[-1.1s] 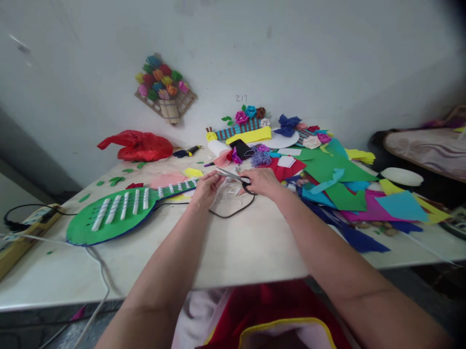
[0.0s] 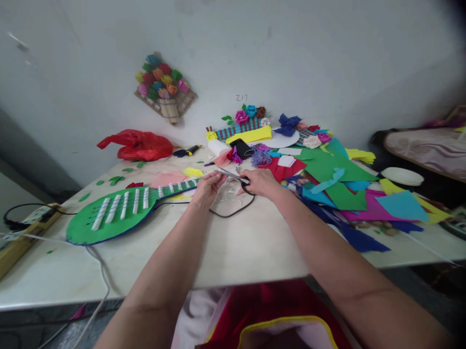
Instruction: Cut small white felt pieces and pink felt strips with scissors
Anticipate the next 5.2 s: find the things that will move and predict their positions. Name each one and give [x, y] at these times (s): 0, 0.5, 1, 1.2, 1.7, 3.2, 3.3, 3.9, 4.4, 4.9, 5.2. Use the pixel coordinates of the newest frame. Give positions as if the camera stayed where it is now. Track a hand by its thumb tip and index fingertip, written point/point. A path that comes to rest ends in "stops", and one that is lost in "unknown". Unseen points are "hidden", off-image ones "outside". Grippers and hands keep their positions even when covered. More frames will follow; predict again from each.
black-handled scissors: [234, 175] [234, 176] [234, 177] [234, 177] [234, 177] [234, 177] [234, 177] [239, 173] [244, 168] [244, 165] [249, 165]
small white felt piece: [221, 174] [225, 177] [225, 177] [226, 178] [226, 177] [227, 178] [227, 178] [228, 179] [233, 176] stops
left hand: [221, 176]/[219, 172] [223, 177]/[221, 175] [222, 176]/[222, 174] [224, 177]/[222, 176] [223, 177]/[221, 177] [226, 178]/[226, 177] [226, 178]/[225, 176] [226, 178]/[225, 177] [230, 177]/[228, 178] [230, 173]/[231, 180] [231, 173]/[229, 178]
right hand: [239, 189]/[241, 176] [238, 191]/[241, 176] [237, 190]/[240, 176] [237, 190]/[239, 175] [238, 190]/[239, 174] [237, 191]/[238, 171] [236, 191]/[238, 171] [236, 185]/[238, 173] [236, 176]/[237, 169] [238, 175]/[237, 164] [241, 169]/[241, 164]

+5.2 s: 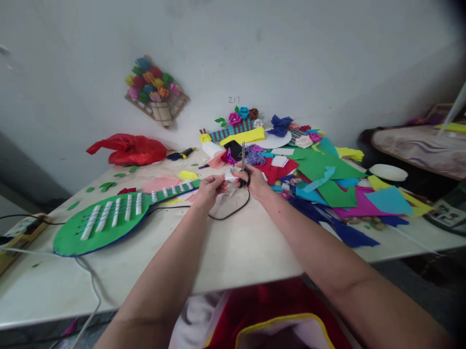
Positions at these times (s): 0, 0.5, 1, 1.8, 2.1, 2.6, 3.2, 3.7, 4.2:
black-handled scissors: [243, 167] [250, 171] [252, 178] stops
right hand: [235, 171]/[236, 166] [249, 178]/[252, 174] [255, 178]/[254, 177] [228, 182]/[232, 190] [229, 181]/[234, 190] [229, 181]/[237, 190] [230, 181]/[236, 189] [232, 171]/[231, 181] [227, 179]/[231, 185]

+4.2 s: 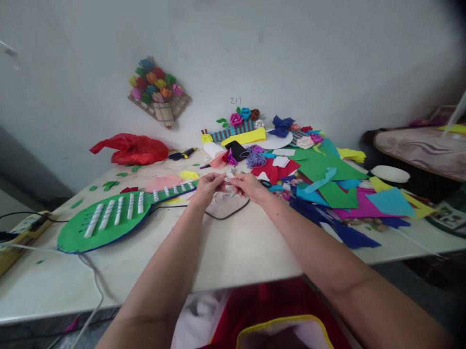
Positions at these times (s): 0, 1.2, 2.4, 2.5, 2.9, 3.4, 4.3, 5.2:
black-handled scissors: [254, 179] [254, 179] [254, 179] [254, 179] [254, 179] [254, 179] [252, 179] [235, 179]
small white felt piece: [226, 179] [220, 175] [223, 179] [224, 179] [224, 179] [215, 175] stops
left hand: [225, 175]/[225, 178] [217, 172]/[216, 177] [220, 173]/[216, 181] [221, 174]/[216, 181] [223, 174]/[219, 182] [211, 169]/[211, 176] [218, 174]/[215, 178] [213, 172]/[210, 175]
right hand: [228, 179]/[232, 185] [233, 175]/[228, 177] [229, 181]/[226, 182] [228, 182]/[225, 184] [228, 184]/[227, 189] [229, 183]/[227, 186] [258, 185]/[257, 181] [232, 185]/[237, 188]

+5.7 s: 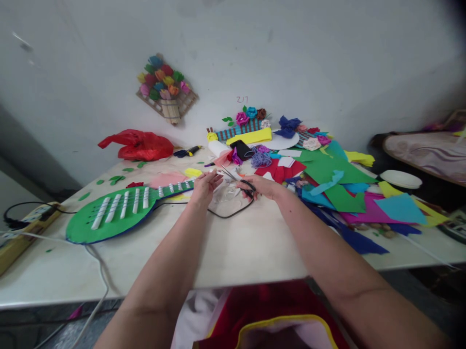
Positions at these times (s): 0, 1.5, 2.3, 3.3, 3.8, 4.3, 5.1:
black-handled scissors: [237, 180] [233, 182] [234, 182] [245, 175] [249, 173] [235, 177] [231, 182]

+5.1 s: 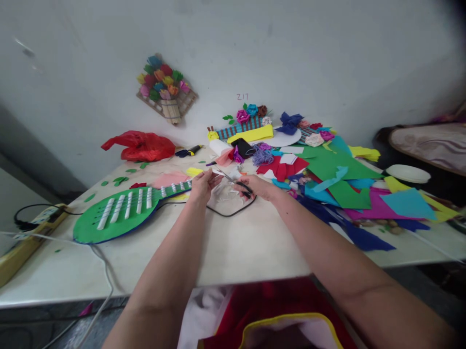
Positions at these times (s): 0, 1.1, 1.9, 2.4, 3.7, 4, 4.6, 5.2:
black-handled scissors: [233, 180] [232, 180] [233, 180] [233, 180] [232, 181] [233, 181] [233, 180] [249, 172]
right hand: [232, 187]/[236, 189] [231, 189]/[236, 188] [233, 187]/[237, 188] [231, 188]/[236, 188] [231, 189]/[236, 188] [233, 188]/[236, 188] [230, 191]/[236, 186] [245, 177]/[249, 176]

